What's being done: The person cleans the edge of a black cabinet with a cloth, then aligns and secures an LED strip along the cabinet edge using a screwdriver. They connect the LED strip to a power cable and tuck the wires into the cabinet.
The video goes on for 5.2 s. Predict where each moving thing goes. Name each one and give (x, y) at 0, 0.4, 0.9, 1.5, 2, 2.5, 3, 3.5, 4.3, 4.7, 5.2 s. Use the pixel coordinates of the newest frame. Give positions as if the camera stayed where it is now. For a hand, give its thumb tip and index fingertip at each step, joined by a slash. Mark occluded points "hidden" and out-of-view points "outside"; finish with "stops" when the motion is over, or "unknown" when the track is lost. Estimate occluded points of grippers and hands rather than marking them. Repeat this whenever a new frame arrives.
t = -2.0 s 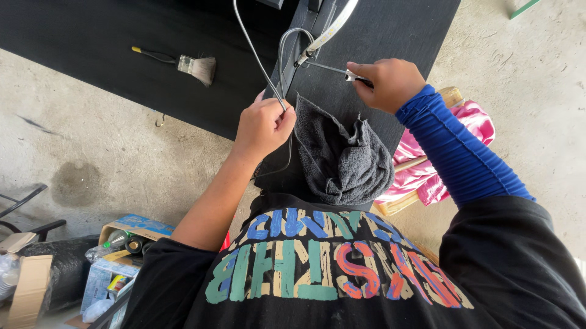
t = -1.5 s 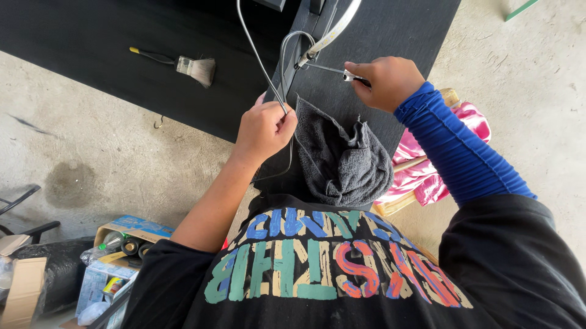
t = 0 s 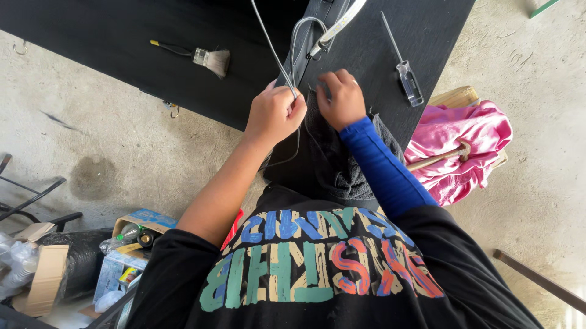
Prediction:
dark grey cloth: (346, 160) (337, 159) (335, 157) (346, 159) (337, 160) (338, 161) (342, 159) (352, 140) (369, 127) (368, 127) (372, 119)
right hand: (320, 89)/(323, 79) (312, 57)/(319, 57) (311, 57)/(320, 59) (314, 60)/(321, 58) (315, 58)/(320, 57) (311, 58)/(319, 56) (326, 73)/(331, 60) (352, 53)/(359, 53) (309, 82)/(319, 54) (311, 108)/(296, 96) (303, 63)/(311, 52)

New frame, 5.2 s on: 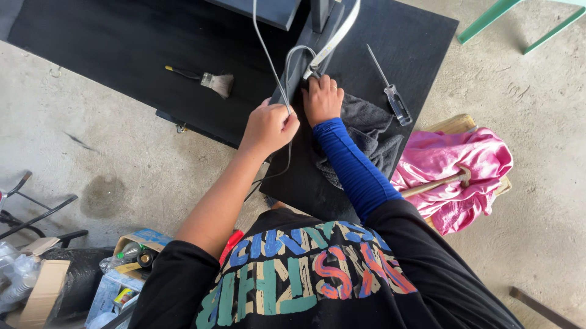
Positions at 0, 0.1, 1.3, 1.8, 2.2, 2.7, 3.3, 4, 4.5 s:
dark grey cloth: (363, 137) (364, 138) (345, 150) (344, 151) (342, 152) (345, 158) (344, 156) (351, 147) (345, 154)
right hand: (304, 89)/(311, 79) (304, 90)/(312, 81) (302, 83)/(311, 84) (306, 83)/(308, 82) (309, 78)/(310, 80) (304, 85)/(310, 85) (309, 87)/(313, 85) stops

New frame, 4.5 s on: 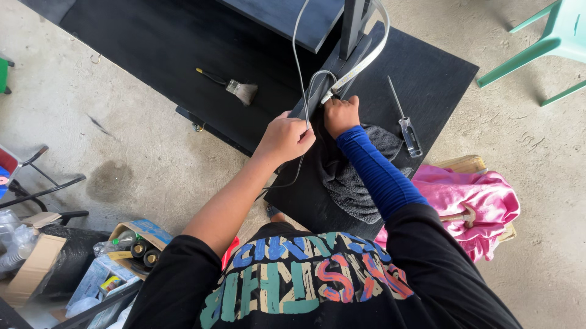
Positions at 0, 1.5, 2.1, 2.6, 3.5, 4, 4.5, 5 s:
dark grey cloth: (353, 175) (332, 207) (328, 202) stops
thin power cable: (307, 121) (302, 121) (310, 120) (309, 124) (292, 98) (269, 103) (283, 167) (283, 167)
white LED strip: (374, 55) (374, 55) (370, 55) (368, 55) (368, 56) (369, 57) (364, 61) (365, 63)
left hand: (312, 130)/(305, 137) (307, 131)/(300, 137) (314, 130)/(307, 134) (309, 138)/(307, 145) (295, 108)/(289, 117) (260, 131)/(258, 130) (285, 166)/(291, 159) (282, 173)/(281, 170)
right hand: (328, 106)/(329, 107) (306, 191)/(315, 176) (323, 101)/(332, 104) (336, 104)/(341, 103) (339, 97)/(346, 95) (344, 94)/(349, 93) stops

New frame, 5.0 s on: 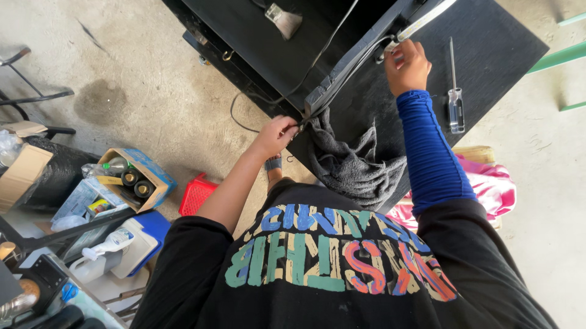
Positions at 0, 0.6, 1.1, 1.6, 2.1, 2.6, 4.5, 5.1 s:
thin power cable: (300, 121) (312, 114) (333, 107) (340, 117) (342, 120) (338, 120) (318, 122) (314, 125)
white LED strip: (428, 17) (437, 18) (446, 22) hidden hidden hidden (433, 20) (433, 20)
left hand: (299, 127)/(297, 123) (311, 119)/(310, 114) (329, 114)/(327, 110) (336, 122)/(333, 119) (336, 125)/(333, 121) (335, 123)/(330, 122) (313, 127)/(310, 124) (307, 130)/(309, 123)
right hand: (387, 51)/(393, 50) (400, 40)/(408, 44) (426, 37)/(427, 39) (385, 127)/(388, 133) (331, 146)/(331, 143) (330, 155)/(331, 152) (413, 43)/(412, 51) (393, 53)/(408, 43)

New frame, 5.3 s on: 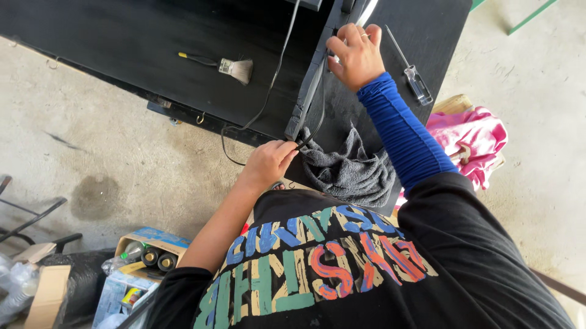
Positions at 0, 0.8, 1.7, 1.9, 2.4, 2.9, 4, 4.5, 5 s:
thin power cable: (301, 144) (319, 140) (309, 136) (279, 132) (254, 123) (258, 121) (279, 134) (309, 169) (315, 127)
left hand: (295, 152)/(293, 147) (308, 150)/(302, 148) (299, 140)/(299, 137) (282, 138)/(283, 135) (261, 144)/(264, 141) (261, 138)/(263, 137) (271, 137)/(267, 135) (293, 182)/(291, 180) (303, 156)/(299, 156)
right hand: (333, 56)/(333, 46) (346, 57)/(348, 54) (363, 42)/(365, 33) (377, 41)/(376, 30) (393, 26)/(393, 23) (396, 32)/(396, 37) (381, 140)/(402, 112) (332, 86)/(338, 71) (349, 39)/(350, 42)

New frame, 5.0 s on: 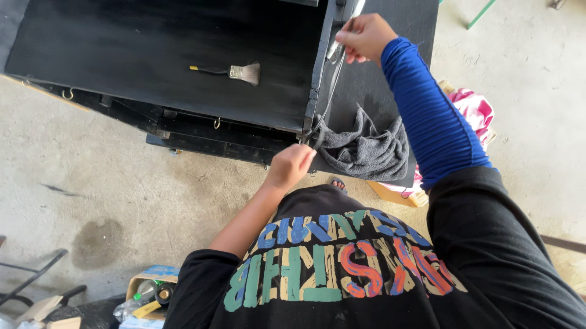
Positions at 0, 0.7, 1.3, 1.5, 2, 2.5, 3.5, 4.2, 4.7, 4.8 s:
thin power cable: (320, 123) (323, 107) (324, 102) (325, 77) (326, 29) (320, 45) (312, 58) (306, 53) stops
left hand: (313, 153)/(310, 153) (317, 167)/(302, 143) (332, 150)/(314, 138) (340, 102)/(325, 86) (336, 65)/(318, 38) (325, 67)/(315, 49) (318, 60)/(312, 38) (310, 49)/(306, 43) stops
right hand: (339, 39)/(340, 42) (328, 20)/(333, 19) (333, 28)/(336, 24) (331, 31)/(333, 27) (325, 37)/(327, 35) (341, 43)/(336, 29) (328, 71)/(330, 57) (299, 90)/(299, 93) (299, 89)/(308, 86) (300, 87)/(314, 78)

